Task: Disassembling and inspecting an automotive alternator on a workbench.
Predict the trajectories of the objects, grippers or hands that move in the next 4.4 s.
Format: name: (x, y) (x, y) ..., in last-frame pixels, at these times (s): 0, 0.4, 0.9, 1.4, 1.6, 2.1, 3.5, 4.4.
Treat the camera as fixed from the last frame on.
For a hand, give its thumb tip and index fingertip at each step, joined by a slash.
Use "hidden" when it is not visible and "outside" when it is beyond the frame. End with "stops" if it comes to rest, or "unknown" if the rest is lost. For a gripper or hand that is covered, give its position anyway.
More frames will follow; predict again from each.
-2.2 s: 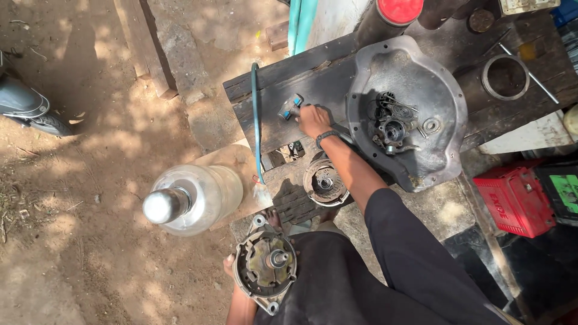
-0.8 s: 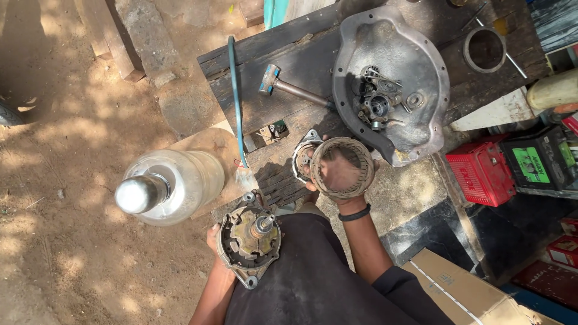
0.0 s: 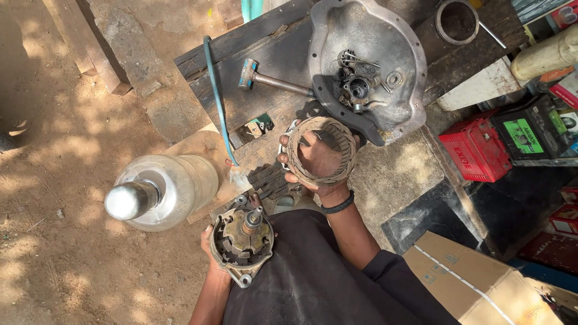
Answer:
alternator front housing with rotor and shaft: (242, 239) (243, 240) (243, 241) (242, 242) (243, 242) (260, 234) (361, 201) (326, 206)
ring-shaped alternator stator with windings: (322, 151) (321, 151) (323, 153) (368, 200) (357, 213) (364, 204) (420, 89) (422, 85)
left hand: (209, 227)/(231, 217) (211, 226)/(233, 218) (211, 228)/(231, 220) (211, 227)/(235, 217) (212, 227)/(232, 219) (233, 216)/(264, 207) (334, 200)/(341, 181) (301, 229)/(310, 205)
right hand: (359, 138)/(298, 122) (348, 141)/(294, 136) (350, 145)/(306, 135) (393, 197)/(361, 183) (383, 206)/(351, 199) (408, 195)/(353, 168) (422, 102)/(428, 64) (382, 148)/(380, 143)

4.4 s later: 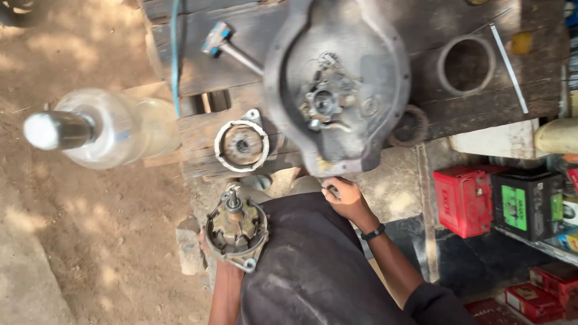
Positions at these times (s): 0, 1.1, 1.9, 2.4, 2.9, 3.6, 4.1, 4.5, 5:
alternator front housing with rotor and shaft: (237, 229) (125, 230) (132, 219) (143, 210) (150, 204) (184, 183) (216, 152) (229, 137) (236, 141)
silver alternator rear housing: (241, 144) (225, 155) (263, 207) (257, 206) (269, 202) (298, 249) (314, 239) (339, 234) (390, 207)
left hand: (196, 246)/(222, 222) (83, 227)/(112, 209) (91, 211)/(122, 197) (105, 198)/(137, 187) (113, 191)/(145, 180) (153, 165)/(177, 160) (212, 136)/(206, 119) (228, 130)/(209, 107) (240, 131)/(217, 107)
right hand: (323, 189)/(323, 183) (217, 175)/(221, 143) (266, 203)/(277, 178) (297, 238)/(302, 214) (317, 247)/(313, 225) (322, 262)/(316, 240) (336, 252)/(330, 232) (360, 247)/(354, 227) (416, 225)/(410, 200)

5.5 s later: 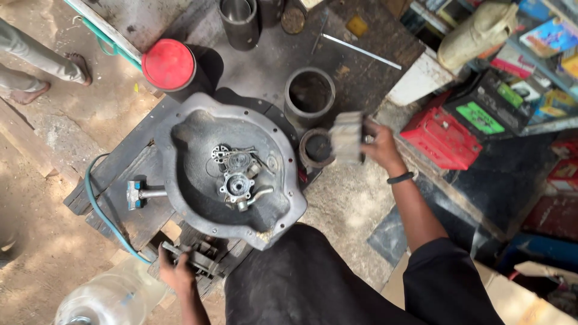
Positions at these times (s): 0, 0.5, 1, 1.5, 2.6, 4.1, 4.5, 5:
alternator front housing with rotor and shaft: (194, 256) (199, 255) (200, 254) (192, 257) (183, 270) stops
silver alternator rear housing: (349, 138) (322, 136) (324, 139) (324, 141) (169, 261) (291, 288) (311, 274) (246, 268)
left hand: (186, 252)/(159, 245) (183, 248)/(171, 244) (183, 246)/(178, 244) (176, 246)/(174, 245) (121, 294)/(158, 234) outside/(239, 256) (250, 268)/(265, 227) (235, 301)/(218, 239)
right hand: (355, 140)/(355, 122) (318, 155)/(315, 124) (337, 137)/(350, 115) (314, 166)/(336, 115) outside/(147, 238) outside/(343, 258) (322, 322)/(357, 255) outside/(280, 232)

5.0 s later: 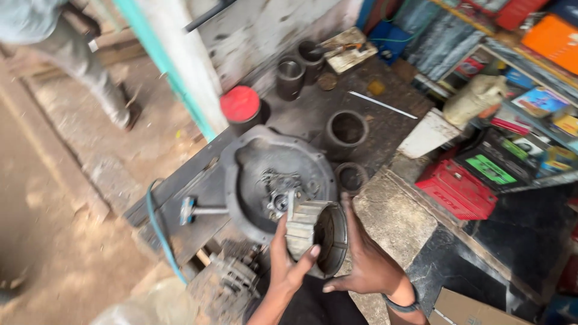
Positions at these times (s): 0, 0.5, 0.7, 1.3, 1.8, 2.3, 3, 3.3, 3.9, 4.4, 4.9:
alternator front housing with rotor and shaft: (237, 273) (237, 273) (237, 273) (232, 263) (244, 263) (242, 268) (243, 260) (247, 264) stops
ring-shaped alternator stator with windings: (350, 178) (350, 178) (350, 178) (350, 178) (356, 170) (352, 176) (328, 191) (325, 195) (343, 197) (349, 202) (355, 200)
silver alternator rear housing: (316, 237) (281, 190) (268, 175) (266, 183) stops
left hand: (316, 250)/(296, 207) (261, 281)/(253, 259) (249, 300)/(239, 285) (239, 263)/(207, 275) (244, 260)/(217, 279) (253, 256)/(213, 276) (266, 259)/(224, 266) (308, 220)/(293, 214) (337, 225)/(318, 200) (341, 233)/(321, 223) (349, 246)/(330, 239)
right hand: (325, 289)/(351, 201) (283, 223)/(291, 159) (270, 203)/(272, 148) (351, 174)/(364, 157) (351, 183)/(362, 156) (384, 167)/(330, 156) (349, 168)/(298, 179) (351, 172)/(297, 183) (372, 175)/(311, 184) (378, 183)/(315, 189) (386, 183)/(324, 182)

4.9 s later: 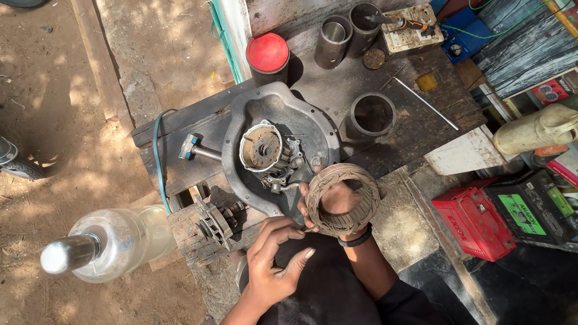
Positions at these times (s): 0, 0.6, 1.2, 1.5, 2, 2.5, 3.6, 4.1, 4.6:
ring-shaped alternator stator with windings: (342, 200) (339, 220) (345, 200) (341, 203) (342, 210) (355, 214) (339, 214) (328, 206) (329, 205)
left hand: (314, 248)/(296, 234) (314, 257)/(309, 196) (309, 263)/(298, 210) (308, 254)/(299, 205) (282, 244)/(303, 204) (303, 214)/(328, 190) (306, 220)/(290, 175) (290, 194)/(285, 176) (290, 196)/(280, 179)
right hand: (385, 191)/(316, 168) (382, 203)/(307, 185) (387, 188)/(316, 171) (384, 189)/(312, 174) (385, 194)/(309, 181) (391, 197)/(321, 186) (379, 199)/(306, 185) (363, 184)/(301, 184) (368, 185)/(302, 182)

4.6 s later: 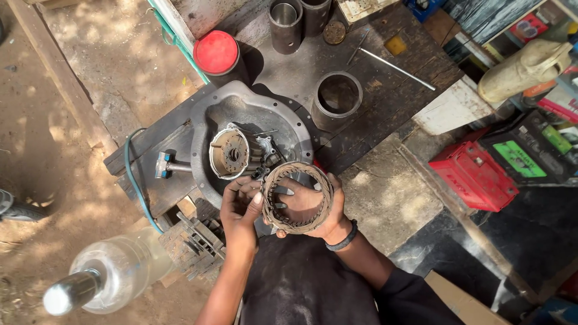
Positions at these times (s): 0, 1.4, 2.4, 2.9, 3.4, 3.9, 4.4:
alternator front housing with rotor and shaft: (201, 239) (189, 225) (202, 236) (156, 259) (163, 261) (175, 274) (175, 277)
ring-shaped alternator stator with windings: (296, 198) (259, 180) (251, 189) stops
left hand: (261, 194)/(250, 178) (218, 224)/(177, 221) (198, 237)/(196, 232) (174, 240)/(206, 220) (166, 230)/(209, 215) (182, 237)/(221, 227) (191, 242)/(221, 236)
right hand: (334, 170)/(270, 178) (267, 206)/(263, 156) (260, 198)/(277, 172) (164, 272)/(167, 222) (184, 285)/(169, 233) (192, 256)/(187, 242) (197, 272)/(184, 234)

